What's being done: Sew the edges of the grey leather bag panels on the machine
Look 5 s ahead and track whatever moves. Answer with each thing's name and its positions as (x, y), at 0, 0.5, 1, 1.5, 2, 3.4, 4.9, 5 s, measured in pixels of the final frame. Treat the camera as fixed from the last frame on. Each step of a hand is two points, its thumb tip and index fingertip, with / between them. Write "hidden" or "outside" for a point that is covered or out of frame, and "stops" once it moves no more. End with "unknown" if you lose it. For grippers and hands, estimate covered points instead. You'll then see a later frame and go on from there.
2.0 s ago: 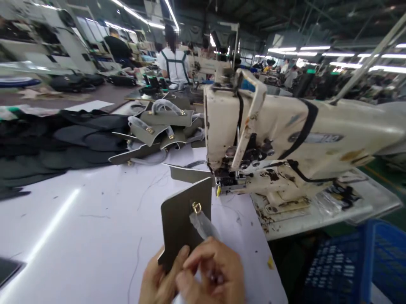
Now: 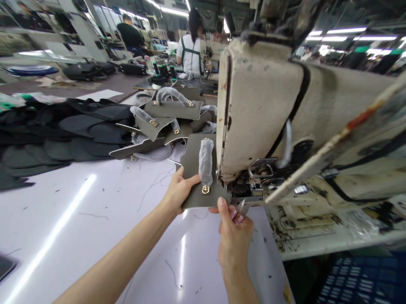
grey leather bag panel with wrapped handle: (203, 171) (199, 169) (197, 173) (189, 178) (172, 210) (172, 227) (190, 217) (197, 210)
grey leather bag panel with wrapped handle: (192, 177) (192, 177) (192, 177) (192, 177) (192, 177) (184, 176) (177, 104) (177, 104)
pink thread snips: (240, 210) (237, 211) (231, 210) (234, 210) (246, 210) (196, 224) (256, 226) (269, 226)
left hand: (207, 175)/(199, 168) (204, 174)/(196, 166) (203, 177)/(195, 170) (198, 186)/(192, 182) (195, 213)/(183, 204) (201, 179)/(203, 177) (186, 169)/(183, 177) (206, 229)/(194, 248)

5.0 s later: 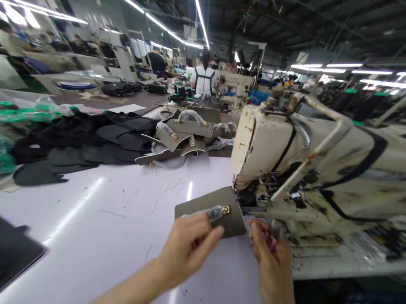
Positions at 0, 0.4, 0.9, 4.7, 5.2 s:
grey leather bag panel with wrapped handle: (209, 215) (206, 218) (208, 216) (191, 199) (189, 207)
pink thread snips: (273, 235) (262, 229) (267, 223) (247, 213) (243, 214)
left hand: (218, 230)/(207, 246) (234, 234)/(246, 251) (232, 231)/(240, 245) (233, 201)/(228, 197) (236, 199)/(234, 196)
right hand: (254, 228)/(249, 226) (247, 221)/(243, 236) (246, 222)/(244, 216) (232, 203)/(225, 213) (233, 202)/(223, 216)

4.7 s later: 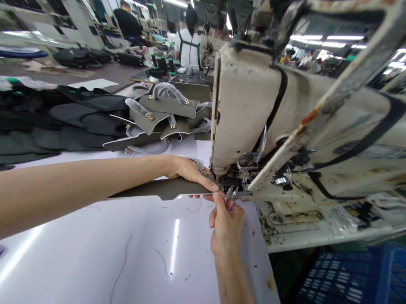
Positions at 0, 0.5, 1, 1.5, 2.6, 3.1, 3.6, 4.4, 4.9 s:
grey leather bag panel with wrapped handle: (166, 187) (165, 196) (158, 219) (178, 239) (214, 232) (210, 240) (211, 239) (213, 238) (216, 229)
pink thread snips: (230, 198) (227, 200) (225, 198) (230, 201) (233, 209) (238, 208) (243, 216) (248, 218) (248, 206)
right hand: (214, 189)/(207, 200) (216, 188)/(205, 202) (215, 188)/(207, 204) (216, 193)/(217, 215) (218, 203)/(222, 219) (219, 204)/(221, 218) (220, 214)/(217, 209) (227, 213)/(225, 225) (226, 202)/(225, 213)

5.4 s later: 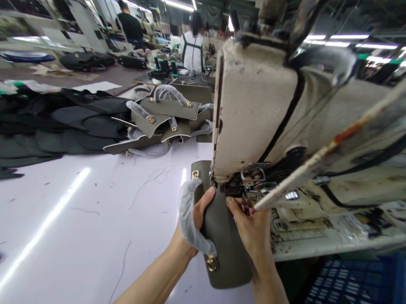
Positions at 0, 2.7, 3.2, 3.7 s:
grey leather bag panel with wrapped handle: (218, 225) (195, 200) (207, 210) (207, 206)
pink thread snips: (247, 206) (238, 204) stops
right hand: (230, 198)/(227, 205) (222, 196)/(215, 210) (220, 202)/(217, 204) (220, 199)/(218, 201)

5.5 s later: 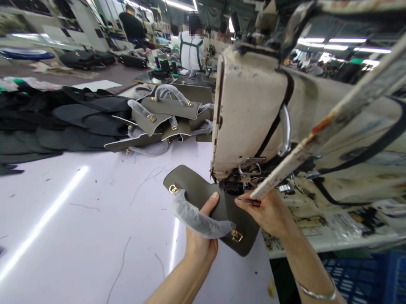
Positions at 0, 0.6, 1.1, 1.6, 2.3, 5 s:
grey leather bag panel with wrapped handle: (211, 209) (209, 203) (207, 200) (209, 191) (206, 185) (175, 191)
pink thread snips: (252, 202) (248, 201) (246, 206) (242, 209) (241, 218) (226, 221)
right hand: (237, 200)/(235, 206) (235, 199)/(233, 207) (232, 201)/(229, 210) (226, 202)/(226, 217) (226, 211)/(235, 231) (214, 205)/(210, 223)

